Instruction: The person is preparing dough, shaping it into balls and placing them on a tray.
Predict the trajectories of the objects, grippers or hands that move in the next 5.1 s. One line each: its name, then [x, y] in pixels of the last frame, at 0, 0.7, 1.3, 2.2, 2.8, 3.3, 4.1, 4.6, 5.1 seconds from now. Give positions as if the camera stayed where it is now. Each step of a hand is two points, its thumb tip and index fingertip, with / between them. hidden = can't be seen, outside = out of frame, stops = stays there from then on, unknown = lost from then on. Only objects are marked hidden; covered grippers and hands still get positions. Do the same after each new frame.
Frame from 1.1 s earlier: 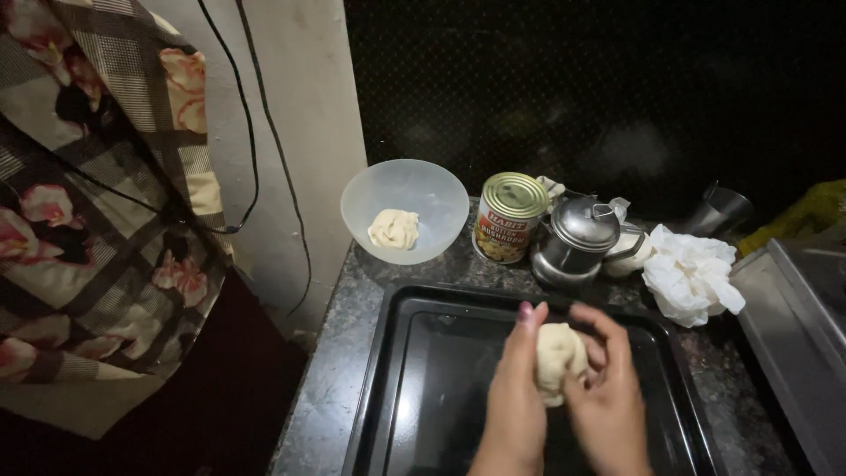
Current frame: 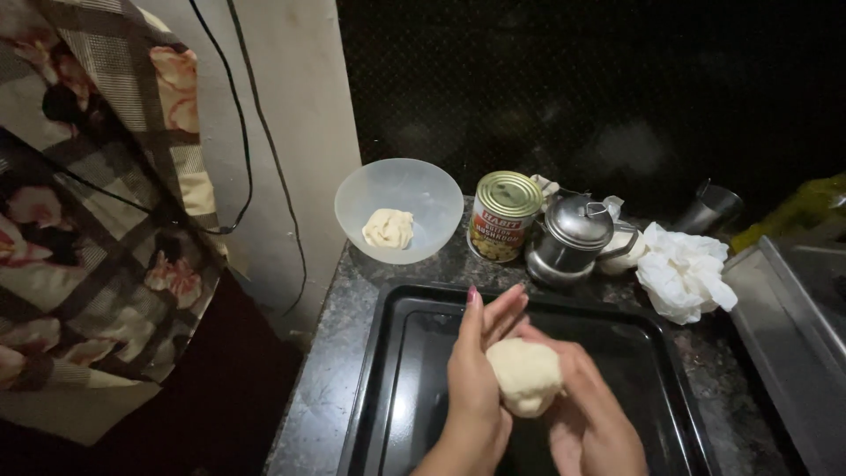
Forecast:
pale dough ball: [525, 376] [527, 372] [568, 419] [607, 415] [551, 443] [541, 415] [546, 446] [539, 428] [543, 384]
left hand: [470, 299]/[516, 290] [477, 311]/[533, 297] [534, 328]/[588, 313] [538, 335]/[597, 329] [506, 334]/[582, 323] [486, 321]/[576, 306] [448, 309]/[525, 311] [531, 354]/[565, 376] [478, 347]/[534, 358]
right hand: [582, 360]/[535, 339] [593, 394]/[551, 340] [562, 389]/[537, 343] [635, 397]/[601, 303] [570, 380]/[562, 350] [539, 424]/[543, 403] [563, 467]/[563, 409] [582, 395]/[517, 395] [624, 346]/[561, 337]

